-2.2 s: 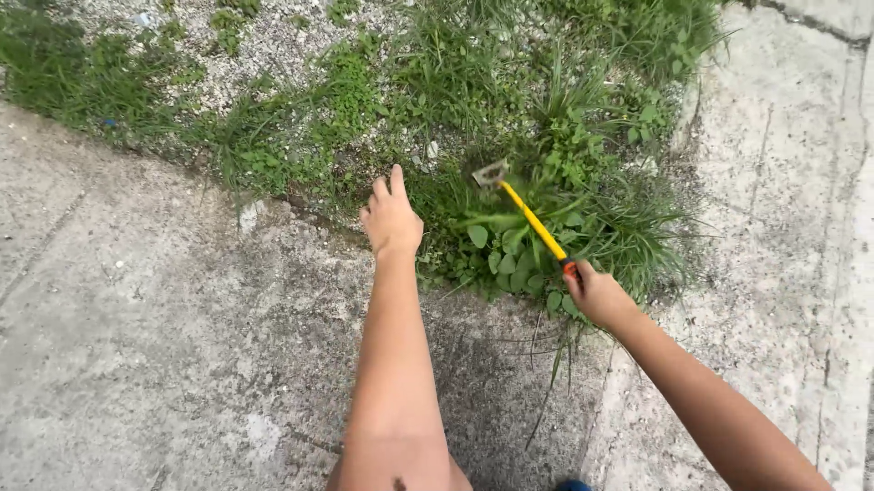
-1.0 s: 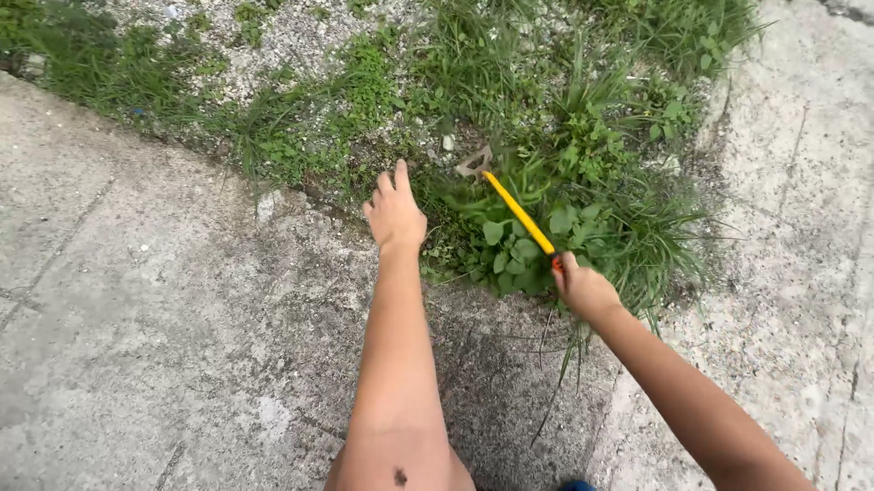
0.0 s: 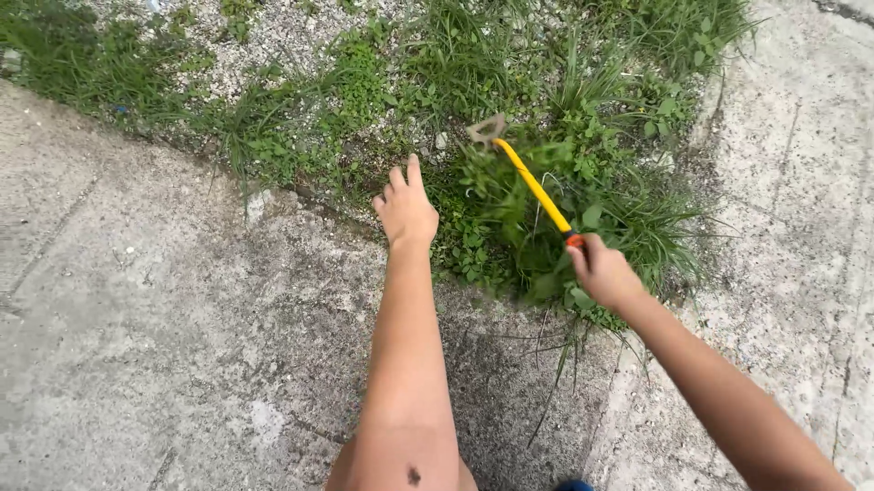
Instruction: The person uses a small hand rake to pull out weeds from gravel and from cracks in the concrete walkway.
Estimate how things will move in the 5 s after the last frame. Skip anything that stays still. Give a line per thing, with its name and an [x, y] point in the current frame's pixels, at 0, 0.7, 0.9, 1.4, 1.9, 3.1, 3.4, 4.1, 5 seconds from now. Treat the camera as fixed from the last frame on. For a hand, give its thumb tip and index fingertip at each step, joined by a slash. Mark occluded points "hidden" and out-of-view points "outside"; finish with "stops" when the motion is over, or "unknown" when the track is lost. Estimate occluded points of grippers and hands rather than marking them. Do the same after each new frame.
yellow-handled hand rake: [538, 191] [585, 269] [611, 285] [651, 146] [595, 174] [699, 307] [872, 304] [758, 343] [725, 334]
clump of green weeds: hidden hidden hidden [584, 142] [579, 170] [628, 260] [837, 204] [741, 292] [736, 295]
left hand: [422, 212]/[408, 156] [426, 210]/[410, 156] [451, 212]/[443, 157] [461, 210]/[458, 160] [451, 217]/[444, 170] [484, 216]/[481, 165] [554, 192]/[565, 138] [724, 303]/[763, 275] [726, 321]/[759, 295]
right hand: [570, 249]/[581, 243] [629, 332]/[644, 329] [657, 350]/[668, 340] [678, 219]/[678, 222] [599, 228]/[614, 229] [711, 399]/[719, 397] [794, 402]/[800, 401] [706, 405]/[707, 408] [686, 407]/[696, 414]

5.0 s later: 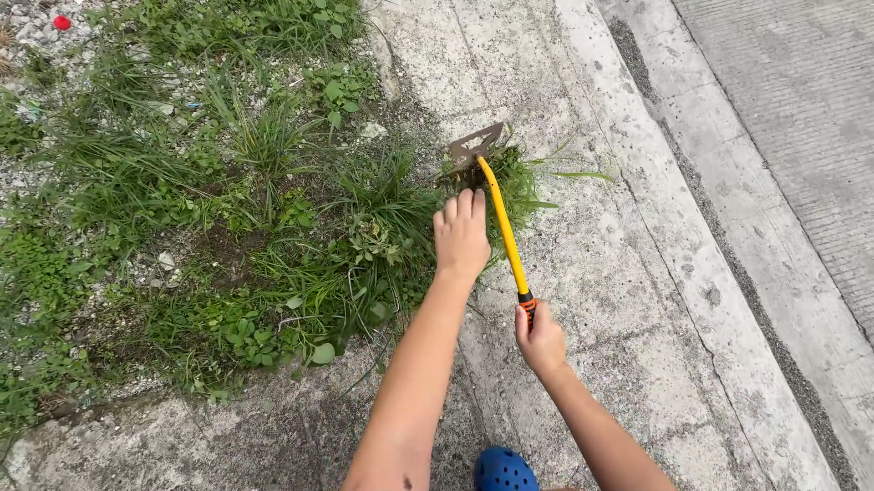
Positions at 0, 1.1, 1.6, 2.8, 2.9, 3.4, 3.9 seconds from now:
yellow-handled hand rake: [505, 228] [481, 205] [376, 230] [455, 155] [468, 150] [540, 137] [661, 161]
clump of green weeds: [503, 185] [486, 209] stops
bent piece of gray wire: [289, 322] [289, 322] [289, 322] [340, 281] [319, 277] [368, 215] [473, 107]
left hand: [473, 229]/[474, 191] [390, 231]/[386, 188] [231, 286]/[195, 244] [346, 283]/[340, 281] [327, 277]/[326, 277] [332, 208]/[337, 217] [476, 108]/[470, 120]
right hand: [518, 309]/[532, 307] [500, 285]/[510, 286] [413, 282]/[431, 276] [468, 236]/[470, 251] [478, 233]/[479, 247] [543, 219]/[537, 237] [639, 238]/[624, 256]

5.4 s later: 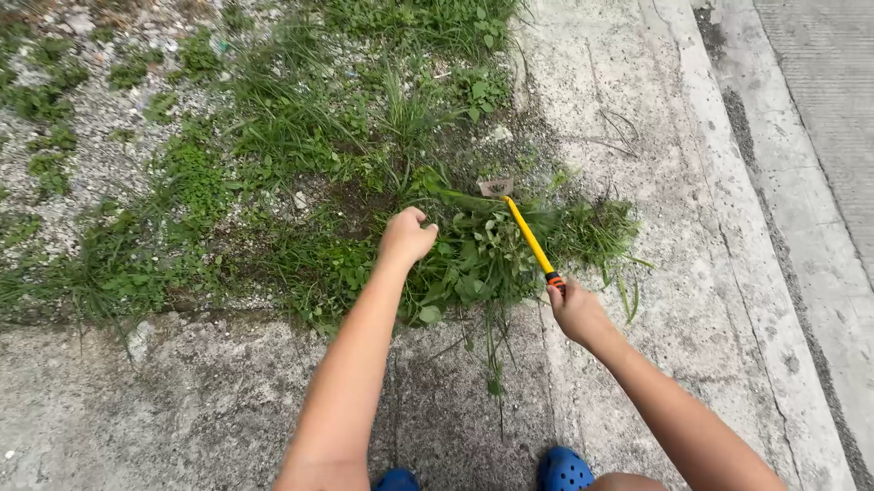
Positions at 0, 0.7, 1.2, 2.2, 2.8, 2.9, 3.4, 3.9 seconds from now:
yellow-handled hand rake: [530, 239] [523, 194] [516, 210] [523, 191] [510, 182] [503, 194] [539, 225] [578, 199]
left hand: [437, 229]/[422, 220] [448, 230]/[434, 220] [434, 232]/[421, 221] [447, 228]/[433, 216] [432, 233]/[418, 222] [431, 234]/[418, 224] [426, 232]/[413, 222] [419, 233]/[406, 224]
right hand: [553, 292]/[570, 293] [540, 249]/[558, 253] [535, 268]/[551, 269] [540, 248]/[558, 253] [526, 234]/[544, 240] [522, 240]/[540, 246] [572, 277]/[587, 275] [584, 261]/[586, 274]

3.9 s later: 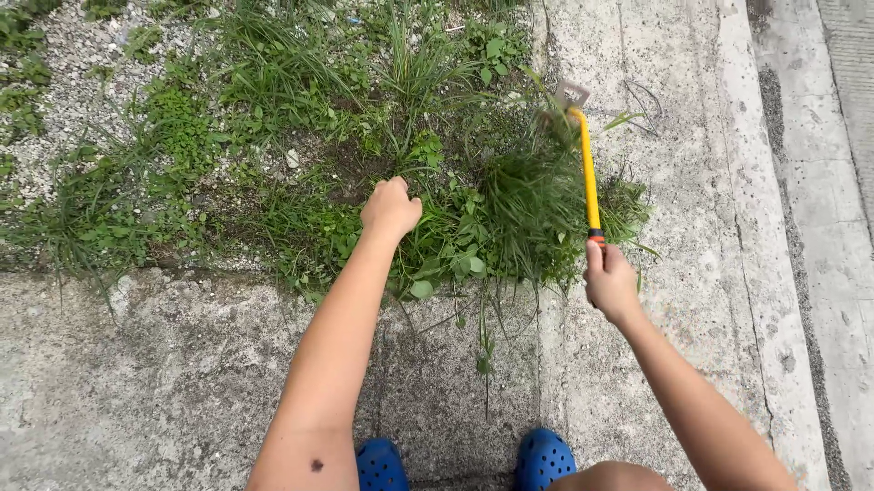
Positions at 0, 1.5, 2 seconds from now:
yellow-handled hand rake: [590, 177] [649, 218] [552, 263]
left hand: [414, 202]/[402, 191] [443, 201]/[427, 177] [434, 208]/[418, 177]
right hand: [588, 245]/[589, 259] [640, 297]/[647, 310] [569, 322]/[587, 320]

